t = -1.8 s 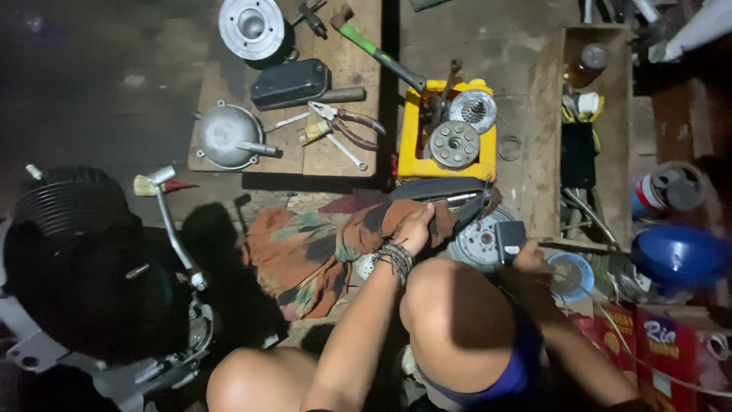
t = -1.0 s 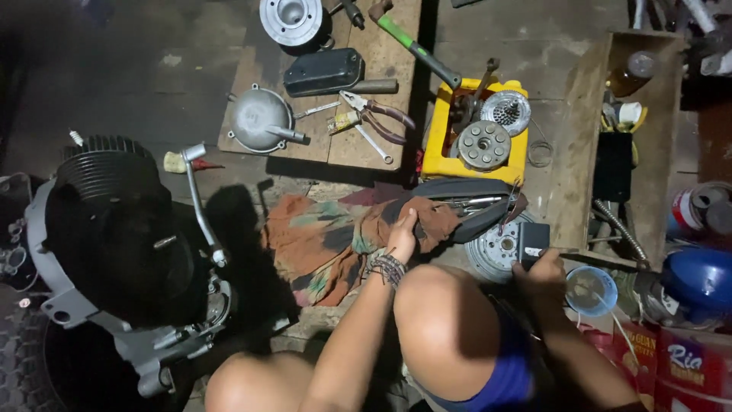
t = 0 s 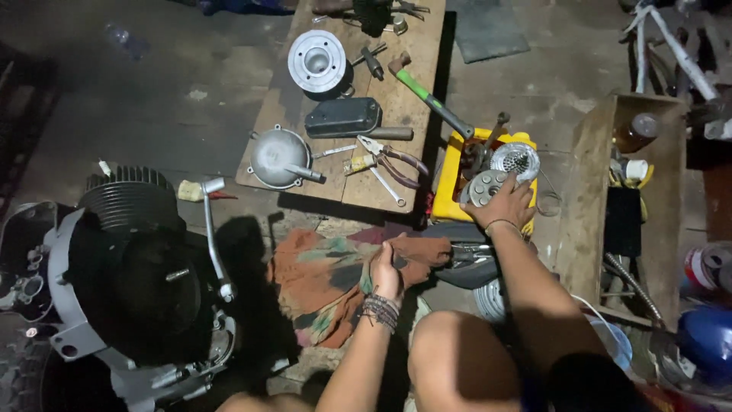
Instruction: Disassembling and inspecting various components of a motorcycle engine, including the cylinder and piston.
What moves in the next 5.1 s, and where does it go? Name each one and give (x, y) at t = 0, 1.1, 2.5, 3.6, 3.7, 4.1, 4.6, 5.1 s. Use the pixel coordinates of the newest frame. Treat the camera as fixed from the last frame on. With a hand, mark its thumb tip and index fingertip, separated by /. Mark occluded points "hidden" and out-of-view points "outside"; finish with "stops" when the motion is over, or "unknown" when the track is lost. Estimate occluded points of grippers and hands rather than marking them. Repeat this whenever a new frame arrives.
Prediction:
orange patterned rag: (343, 275) (322, 261) (302, 254) (283, 232) (291, 224) (291, 199) (307, 199) (317, 186)
round studded clutch assembly: (488, 190) (495, 165) (337, 174) (354, 77) (361, 74) (374, 79) (374, 95) (379, 95)
left hand: (395, 225)/(400, 230) (269, 197)/(311, 187) (239, 215)/(270, 218) (239, 208)/(269, 196) (248, 199)/(276, 184) (289, 144)/(311, 160) (307, 142)/(328, 151) (297, 140)/(318, 144)
right hand: (463, 207)/(514, 173) (551, 127)/(496, 128) (346, 202)/(346, 147) (346, 100)/(378, 63) (355, 92)/(387, 56) (364, 93)/(396, 71) (357, 113)/(393, 95) (479, 55)/(498, 59)

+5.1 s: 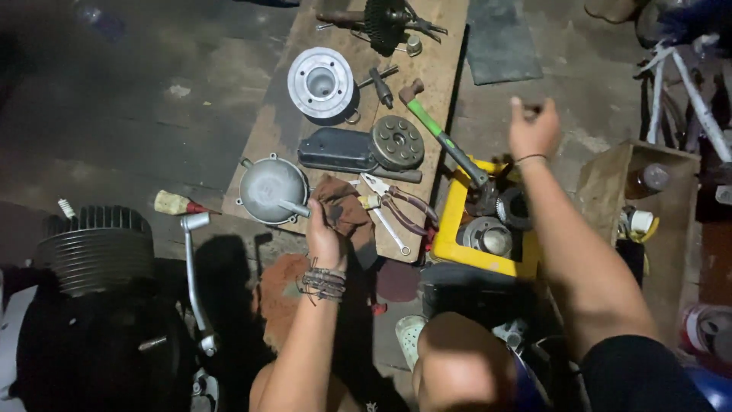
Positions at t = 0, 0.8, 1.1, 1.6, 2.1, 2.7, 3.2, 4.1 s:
orange patterned rag: (326, 240) (332, 246) (330, 258) (327, 263) (330, 272) (332, 270) (332, 287) (298, 374)
crankshaft with connecting rod: (489, 195) (485, 197) (487, 198) (486, 203) (497, 208) (487, 212) (489, 230) outside
left hand: (309, 192)/(329, 190) (309, 201)/(311, 198) (304, 212)/(319, 208) (297, 216)/(303, 209) (292, 223)/(301, 215) (301, 230)/(306, 224) (323, 243)/(324, 236) outside/(212, 356)
right hand: (506, 105)/(525, 110) (500, 175)/(501, 176) (502, 177)/(505, 178) (507, 187)/(509, 185) (528, 201)/(532, 198) (537, 193)/(537, 189) (546, 194)/(544, 187) (198, 254)/(187, 244)

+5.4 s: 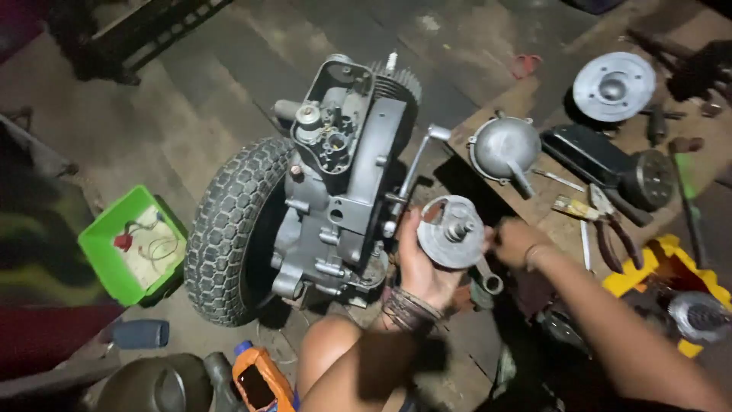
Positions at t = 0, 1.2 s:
right hand: (489, 245)/(495, 248) (489, 224)/(488, 209)

